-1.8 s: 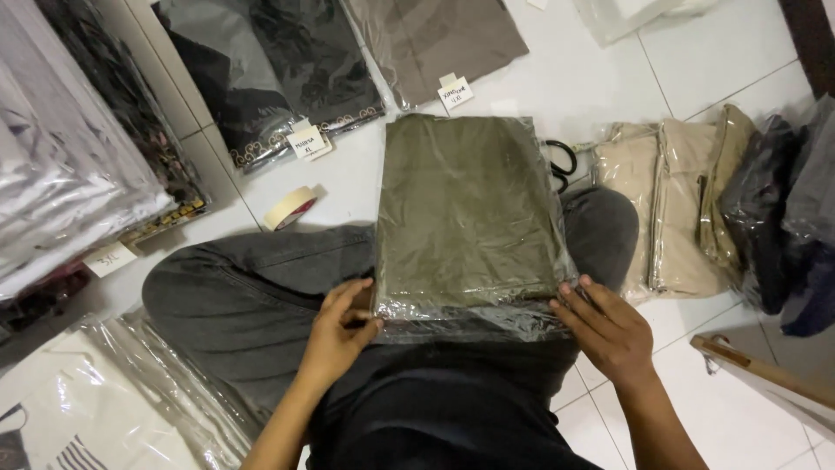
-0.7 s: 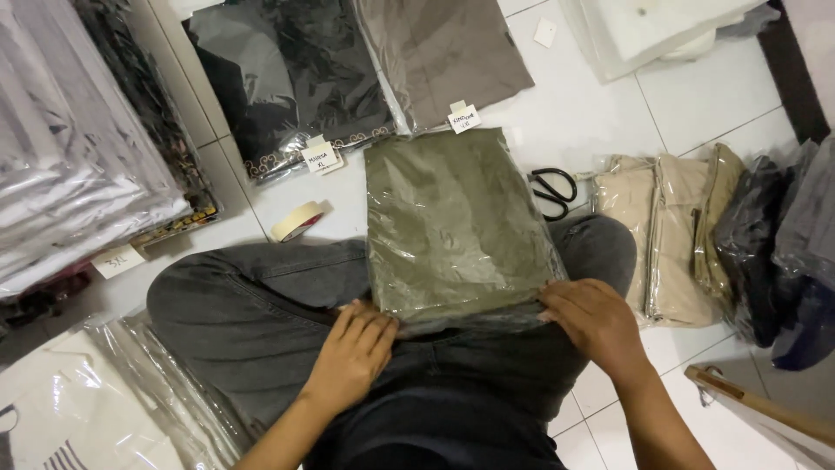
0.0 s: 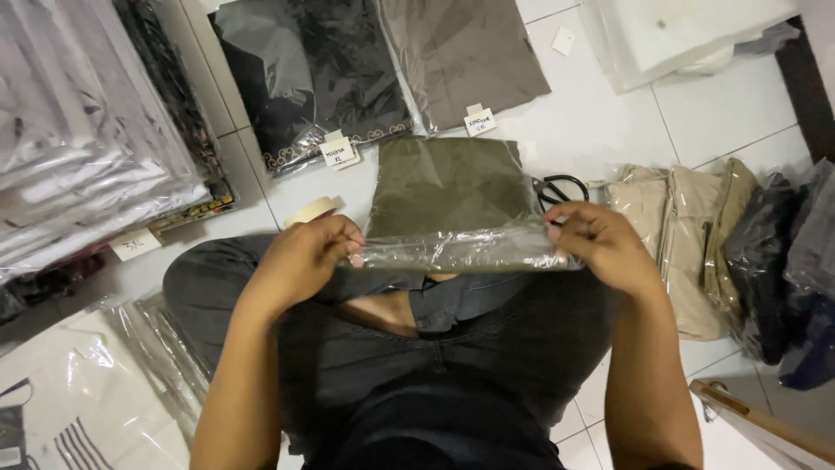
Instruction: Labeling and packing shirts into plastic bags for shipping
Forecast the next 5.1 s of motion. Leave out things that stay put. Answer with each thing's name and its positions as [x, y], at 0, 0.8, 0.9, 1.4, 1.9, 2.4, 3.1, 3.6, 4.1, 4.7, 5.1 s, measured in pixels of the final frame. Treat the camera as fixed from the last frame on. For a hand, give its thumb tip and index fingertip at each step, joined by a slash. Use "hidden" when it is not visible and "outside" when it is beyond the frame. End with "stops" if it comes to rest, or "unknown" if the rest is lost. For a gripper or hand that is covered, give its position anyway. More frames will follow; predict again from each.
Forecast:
olive green folded garment: [454, 206] [459, 226] [460, 224] [535, 143] [478, 155] [460, 175] [422, 151] [472, 76] [432, 187] stops
clear plastic bag: [457, 211] [462, 231] [462, 229] [537, 144] [474, 154] [456, 174] [418, 150] [466, 72] [429, 188] stops
left hand: [354, 249]/[355, 249] [378, 279]/[359, 261] [379, 272]/[364, 252] [379, 220]/[342, 167] [365, 223]/[356, 188] [323, 202]/[335, 173] [335, 167]/[336, 145] [340, 165]/[361, 148] [368, 196]/[371, 182] [363, 196]/[356, 190] [365, 194]/[367, 170]
right hand: [555, 235]/[547, 218] [442, 317]/[443, 281] [450, 295]/[446, 272] [658, 182]/[635, 183] [597, 186]/[587, 181] [558, 173]/[554, 179] [526, 166]/[519, 160] [496, 210]/[490, 197] [472, 298]/[464, 283] [474, 282]/[453, 263] [455, 267]/[442, 228]

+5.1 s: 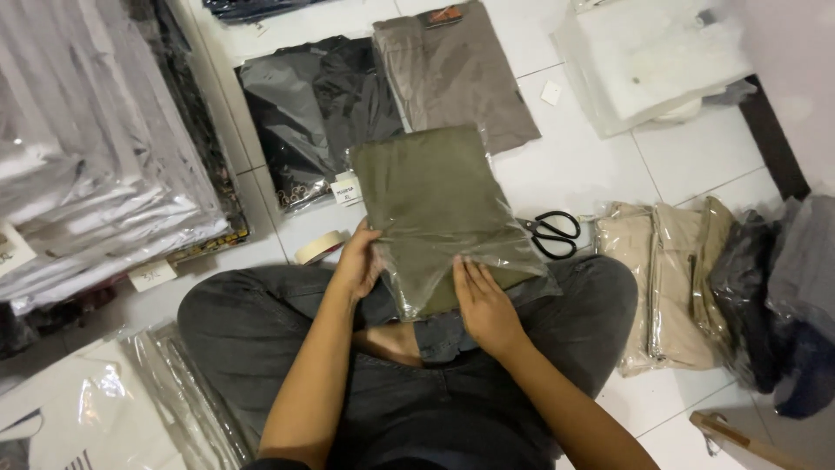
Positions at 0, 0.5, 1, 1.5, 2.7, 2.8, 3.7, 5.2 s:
olive green folded garment: [441, 219] [458, 311] [531, 326] [530, 318] [523, 309] [527, 308] [539, 321] [531, 327]
clear plastic bag: [444, 222] [433, 266] [354, 216] [394, 148] stops
left hand: [381, 226]/[382, 206] [325, 212]/[351, 179] [289, 203]/[285, 201] [417, 273]/[419, 256] [418, 316]/[434, 280] [430, 319]/[442, 273] [514, 319]/[504, 277] [500, 247]/[521, 248]
right hand: [464, 292]/[453, 256] [496, 399]/[476, 369] [580, 411]/[589, 369] [500, 253]/[513, 240] [598, 287]/[576, 251] [569, 249]/[589, 219] [494, 260]/[526, 248] [572, 236]/[563, 254]

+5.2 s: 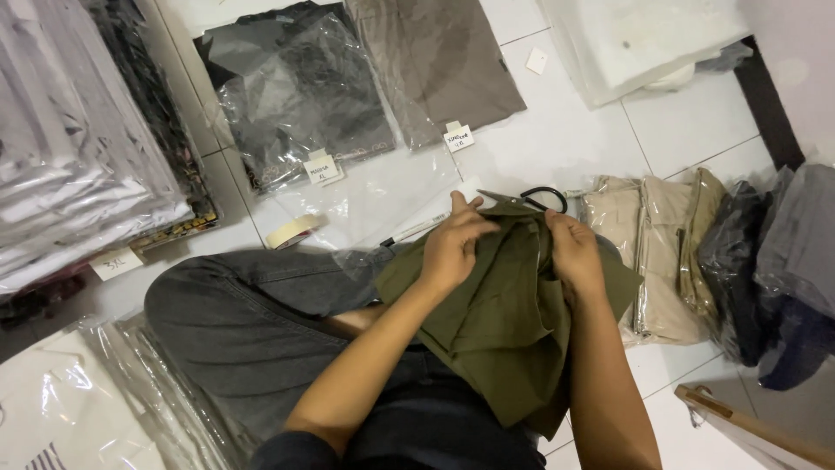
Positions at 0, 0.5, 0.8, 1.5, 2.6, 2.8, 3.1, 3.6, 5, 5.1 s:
left hand: [476, 231]/[497, 232] [481, 228]/[468, 220] [480, 221]/[487, 214] [481, 224]/[490, 206] [479, 240]/[484, 223] [485, 239]/[486, 222] [482, 230]/[484, 219] [436, 201]/[434, 186] [434, 241]/[423, 229] [433, 244]/[430, 231]
right hand: [554, 216]/[544, 235] [543, 217]/[533, 236] [521, 228]/[532, 224] [520, 244]/[497, 244] [519, 243]/[499, 250] [521, 242]/[501, 251] [525, 239]/[514, 233] [582, 289]/[533, 256] [586, 293]/[663, 288] [587, 315]/[646, 316]

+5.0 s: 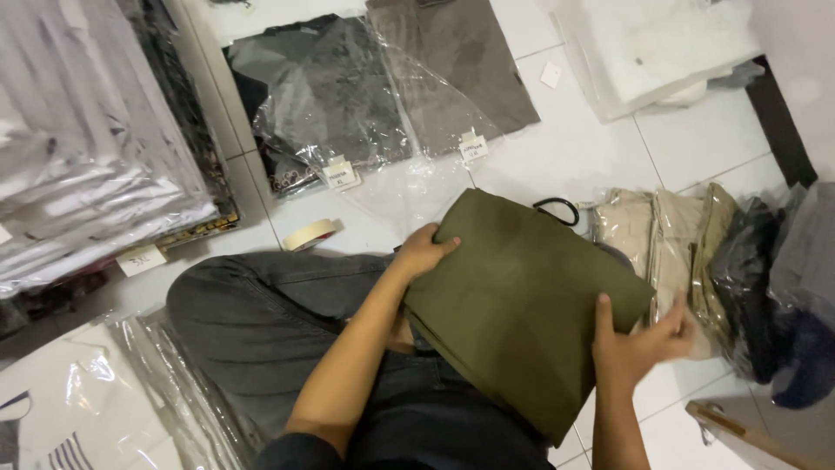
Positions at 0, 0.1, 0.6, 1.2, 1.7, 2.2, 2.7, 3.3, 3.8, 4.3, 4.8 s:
olive green folded garment: [522, 307] [526, 306] [473, 295] [409, 295] [538, 315] [542, 319] [542, 315] [537, 313] [542, 295] [542, 285] [545, 286]
clear plastic bag: [372, 131] [372, 131] [372, 131] [372, 131] [372, 131] [384, 125] [394, 126] [432, 170] [442, 172] [446, 151] [463, 141]
left hand: [454, 244]/[442, 233] [454, 246]/[450, 234] [390, 261]/[397, 247] [322, 262]/[328, 264] [456, 284]/[454, 241] [454, 233]/[446, 201] [436, 210]/[445, 197] [442, 265]/[449, 244] [410, 271]/[397, 228] [429, 259]/[428, 244] [445, 259]/[435, 214]
right hand: [605, 299]/[682, 295] [605, 321]/[664, 323] [566, 280]/[571, 255] [452, 255]/[482, 202] [601, 344]/[656, 283] [509, 259]/[526, 248] [513, 242]/[523, 239] [521, 225]/[541, 221] [557, 191]/[564, 203] [601, 179]/[590, 201] [595, 188]/[574, 203]

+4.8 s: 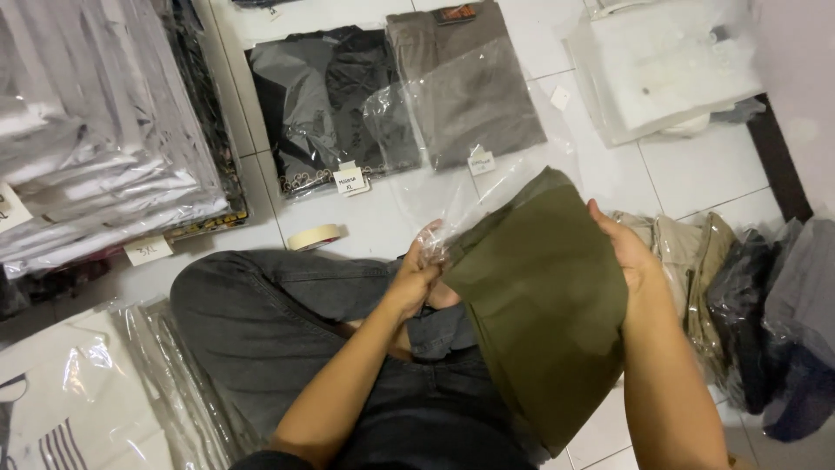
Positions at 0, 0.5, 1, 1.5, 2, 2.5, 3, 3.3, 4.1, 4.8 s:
olive green folded garment: [541, 303] [532, 306] [523, 306] [504, 307] [501, 305] [498, 294] [423, 320] [425, 329] [431, 327] [432, 332]
clear plastic bag: [467, 157] [446, 161] [438, 152] [422, 158] [423, 159] [422, 149] [412, 153] [418, 193] [422, 220] [429, 260]
left hand: [444, 271]/[437, 226] [418, 251]/[412, 226] [421, 248]/[422, 221] [393, 244]/[411, 233] [412, 252]/[414, 257] [427, 261]/[416, 244] [358, 235]/[346, 232] [328, 254]/[344, 275] [336, 303]/[361, 312] [335, 372]/[347, 371]
right hand: [594, 209]/[573, 223] [577, 247]/[571, 234] [570, 241]/[560, 231] [515, 233]/[529, 226] [526, 213]/[533, 211] [527, 199]/[539, 212] [508, 240]/[504, 256] [526, 277]/[484, 288] [520, 323]/[510, 298] [529, 398]/[523, 369]

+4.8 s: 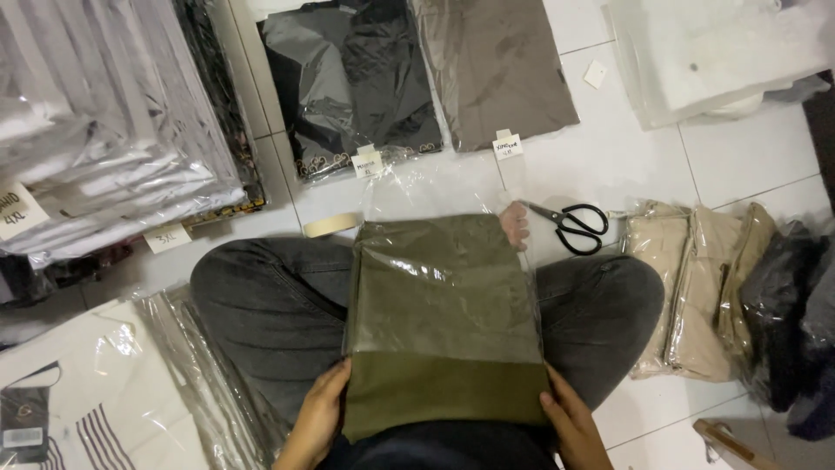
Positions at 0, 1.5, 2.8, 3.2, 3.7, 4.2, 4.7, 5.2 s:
olive green folded garment: [444, 326] [436, 292] [448, 215] [454, 209] stops
clear plastic bag: [444, 258] [436, 288] [452, 233] [456, 231] [456, 225] [459, 220] [457, 216] [458, 210]
left hand: [344, 367]/[356, 364] [374, 314]/[370, 293] [368, 348]/[336, 304] [426, 328]/[435, 294] [408, 324]/[424, 301] [392, 311]/[405, 290] [375, 301]/[387, 300] [370, 309]/[385, 298]
right hand: [543, 398]/[538, 366] [517, 294]/[528, 272] [544, 344]/[559, 303] [474, 335]/[468, 296] [508, 318]/[497, 299] [517, 300]/[522, 305] [522, 315]/[523, 303] [543, 307]/[537, 307]

